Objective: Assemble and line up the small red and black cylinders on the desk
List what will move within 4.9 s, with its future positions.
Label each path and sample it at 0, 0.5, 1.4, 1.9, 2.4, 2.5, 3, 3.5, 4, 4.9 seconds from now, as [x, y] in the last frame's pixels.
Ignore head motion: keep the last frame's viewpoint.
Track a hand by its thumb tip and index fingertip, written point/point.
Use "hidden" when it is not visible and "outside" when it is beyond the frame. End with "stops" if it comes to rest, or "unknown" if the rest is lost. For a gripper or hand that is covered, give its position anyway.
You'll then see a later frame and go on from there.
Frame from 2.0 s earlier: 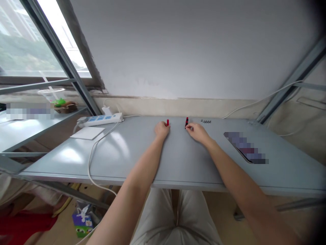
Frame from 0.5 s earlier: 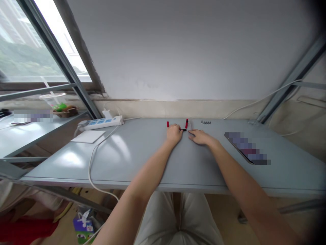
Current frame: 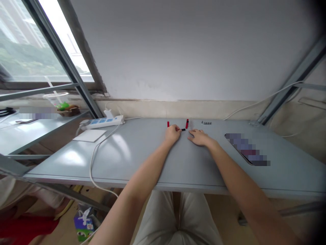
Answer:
small black cylinder: [183, 129] [184, 131] [187, 128] [186, 127] [185, 126] [183, 126] [172, 124] stops
left hand: [180, 130]/[179, 131] [181, 131]/[180, 131] [184, 128]/[184, 128] [184, 125]/[184, 123] [173, 118]/[174, 118] [165, 116]/[167, 117] [158, 122]/[159, 122] [159, 121]/[161, 122] [187, 132]/[188, 124] [183, 129]/[184, 127]
right hand: [188, 137]/[189, 132] [192, 130]/[191, 131] [193, 125]/[190, 126] [186, 132]/[185, 129] [185, 132]/[186, 131] [183, 131]/[184, 131] [171, 129]/[172, 129] [173, 131]/[174, 126] [191, 136]/[190, 132] [188, 134]/[188, 130]

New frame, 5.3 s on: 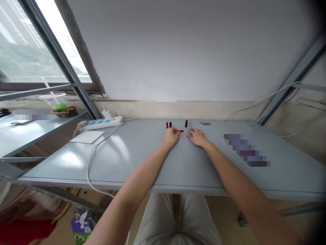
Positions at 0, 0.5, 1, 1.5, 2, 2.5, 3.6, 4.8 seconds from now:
small red cylinder: [181, 131] [182, 130] [181, 128] [182, 128] [185, 130] [183, 131] [174, 125] [174, 124]
left hand: [180, 131]/[179, 132] [179, 131]/[178, 131] [178, 129]/[178, 129] [180, 129]/[179, 130] [183, 131]/[183, 133] [181, 128]/[181, 128] [165, 123]/[167, 124] [186, 127]/[186, 123]
right hand: [187, 134]/[188, 131] [193, 125]/[191, 125] [193, 126]/[193, 127] [194, 126]/[193, 127] [187, 128]/[188, 130] [184, 135]/[184, 133] [174, 130]/[174, 130] [191, 132]/[190, 130]

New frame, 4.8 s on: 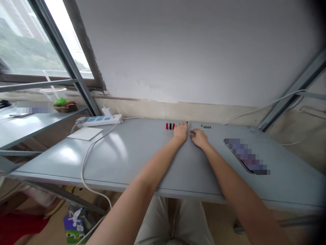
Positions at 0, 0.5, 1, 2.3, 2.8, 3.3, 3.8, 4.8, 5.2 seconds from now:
small black cylinder: hidden [184, 131] [182, 133] [185, 131] [185, 132] [185, 132] [184, 131] [175, 132] [184, 133]
left hand: [186, 129]/[187, 126] [183, 131]/[182, 131] [180, 133]/[179, 134] [183, 131]/[182, 133] [183, 132]/[182, 134] [183, 133]/[182, 134] [182, 131]/[181, 132] [176, 135]/[176, 132] [178, 134]/[180, 133]
right hand: [191, 135]/[190, 132] [189, 134]/[188, 131] [189, 134]/[187, 131] [191, 129]/[190, 132] [189, 130]/[189, 132] [189, 130]/[188, 133] [188, 134]/[186, 131] [187, 136]/[186, 137] [183, 134]/[183, 138]

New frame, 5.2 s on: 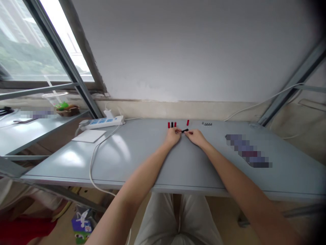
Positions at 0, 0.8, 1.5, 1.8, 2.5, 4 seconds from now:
small black cylinder: [185, 131] [180, 124] stops
small red cylinder: [188, 122] [188, 122] [188, 122] [188, 122] [187, 124] [184, 132]
left hand: [180, 132]/[182, 131] [171, 124]/[173, 125] [181, 131]/[182, 134] [182, 133]/[183, 136] [183, 134]/[184, 136] [182, 131]/[183, 130]
right hand: [185, 132]/[185, 136] [179, 128]/[179, 128] [184, 129]/[185, 130] [193, 129]/[195, 128] [186, 127]/[187, 127] [193, 133]/[191, 132]

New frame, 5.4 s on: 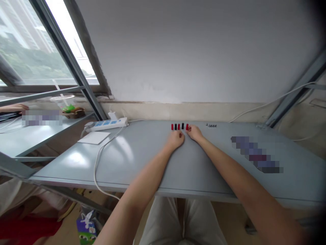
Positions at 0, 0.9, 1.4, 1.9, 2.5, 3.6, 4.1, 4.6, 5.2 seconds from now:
small red cylinder: [187, 127] [187, 127] [187, 127] [187, 127] [187, 127] [193, 127] [190, 130] [184, 130] [189, 135]
left hand: [183, 135]/[184, 137] [185, 138]/[185, 139] [185, 138]/[185, 139] [185, 138]/[185, 138] [181, 136]/[181, 137] [184, 132]/[183, 132] [186, 130]/[187, 131] [181, 127]/[182, 133] [187, 132]/[188, 134]
right hand: [186, 131]/[187, 130] [190, 137]/[189, 133] [190, 137]/[189, 133] [190, 137]/[189, 133] [187, 137]/[185, 133] [196, 126]/[196, 127] [193, 126]/[195, 130] [190, 133]/[190, 133] [189, 135]/[188, 134]

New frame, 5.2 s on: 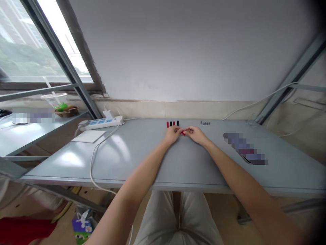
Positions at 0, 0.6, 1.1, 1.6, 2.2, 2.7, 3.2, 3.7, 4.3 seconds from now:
small black cylinder: [178, 123] [178, 123] [178, 123] [178, 123] [178, 123] [178, 123] [177, 124] [179, 125] [184, 128]
small red cylinder: [183, 133] [184, 133] [188, 122] [185, 121] stops
left hand: [182, 129]/[182, 132] [184, 132]/[184, 132] [181, 136]/[183, 137] [181, 136]/[183, 138] [181, 136]/[183, 138] [178, 131]/[179, 132] [174, 128]/[176, 129] [178, 127]/[175, 124] [181, 129]/[180, 130]
right hand: [184, 132]/[183, 131] [183, 135]/[185, 136] [187, 125]/[189, 125] [185, 125]/[186, 125] [187, 126]/[188, 127] [184, 130]/[183, 130] [175, 129]/[178, 128] [179, 130]/[180, 130] [188, 129]/[187, 130]

